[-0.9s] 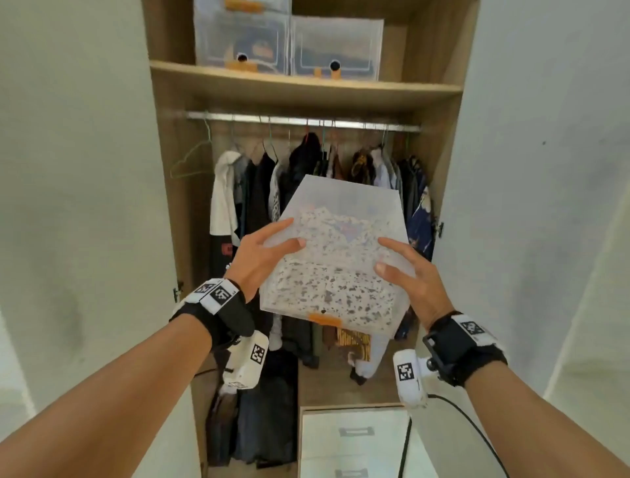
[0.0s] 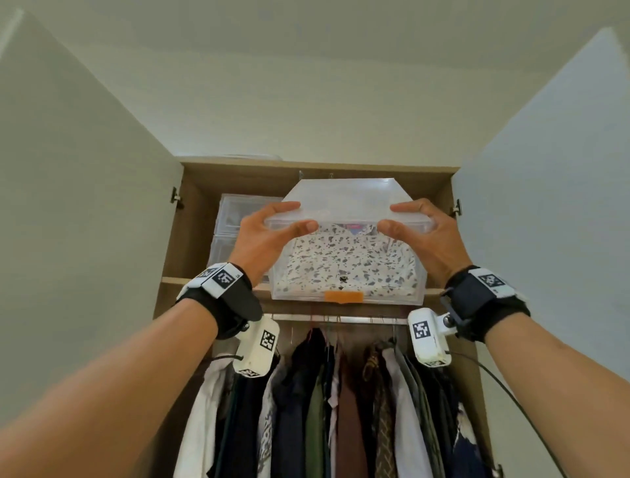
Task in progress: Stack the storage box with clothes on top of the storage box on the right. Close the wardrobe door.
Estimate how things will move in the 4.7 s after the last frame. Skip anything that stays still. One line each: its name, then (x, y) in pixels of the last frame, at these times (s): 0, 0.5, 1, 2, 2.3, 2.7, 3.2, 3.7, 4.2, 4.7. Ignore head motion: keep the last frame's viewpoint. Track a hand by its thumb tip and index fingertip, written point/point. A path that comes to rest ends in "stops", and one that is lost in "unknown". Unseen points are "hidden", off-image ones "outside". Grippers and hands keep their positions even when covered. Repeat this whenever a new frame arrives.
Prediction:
clear storage box with speckled clothes: (348, 241) (346, 214) (343, 203) (332, 220) stops
mirrored wardrobe door: (556, 237) (556, 237) (556, 237) (556, 237) (556, 237) (556, 237) (556, 237) (628, 424) (603, 423) (432, 421)
left hand: (315, 222)/(302, 204) (327, 183)/(311, 181) (322, 221)/(325, 195) (313, 249)/(315, 231) (319, 283)/(318, 272) (329, 360)/(327, 352) (394, 418)/(397, 379) outside outside (424, 342)/(433, 317)
right hand: (380, 223)/(391, 208) (368, 202)/(393, 177) (354, 219)/(355, 194) (349, 244)/(346, 223) (352, 274)/(349, 260) (368, 363)/(365, 347) (458, 425)/(461, 385) outside outside (413, 449)/(430, 379)

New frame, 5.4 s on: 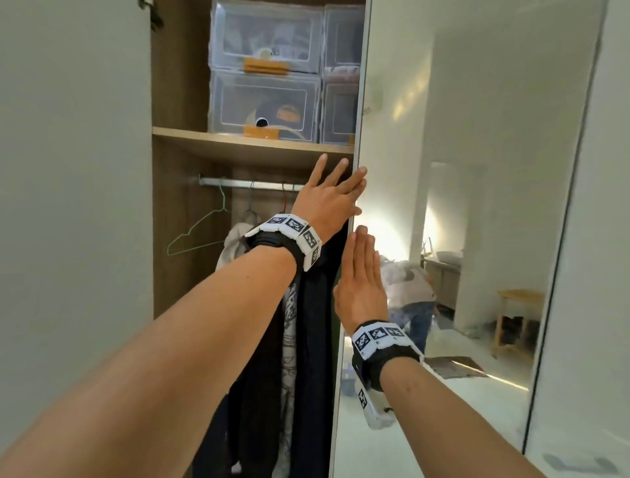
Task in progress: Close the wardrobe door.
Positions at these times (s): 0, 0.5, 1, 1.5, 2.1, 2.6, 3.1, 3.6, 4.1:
mirrored wardrobe door: (463, 246) (446, 258) (450, 255) (396, 251) stops
plain white wardrobe door: (74, 207) (74, 207) (74, 207) (74, 207) (96, 251) (197, 250) (253, 242) (253, 246) (245, 231)
left hand: (358, 209)/(365, 179) (347, 208)/(353, 183) (302, 242)/(298, 232) (64, 292)/(62, 251) outside (15, 308)/(12, 236) (302, 285)/(270, 229) (338, 265)/(319, 228) (342, 259)/(324, 228)
right hand: (346, 283)/(355, 237) (338, 274)/(344, 238) (346, 269)/(349, 230) (129, 229)/(123, 191) outside outside/(1, 123) (284, 202)/(281, 151) (329, 219)/(327, 173) (331, 222)/(333, 178)

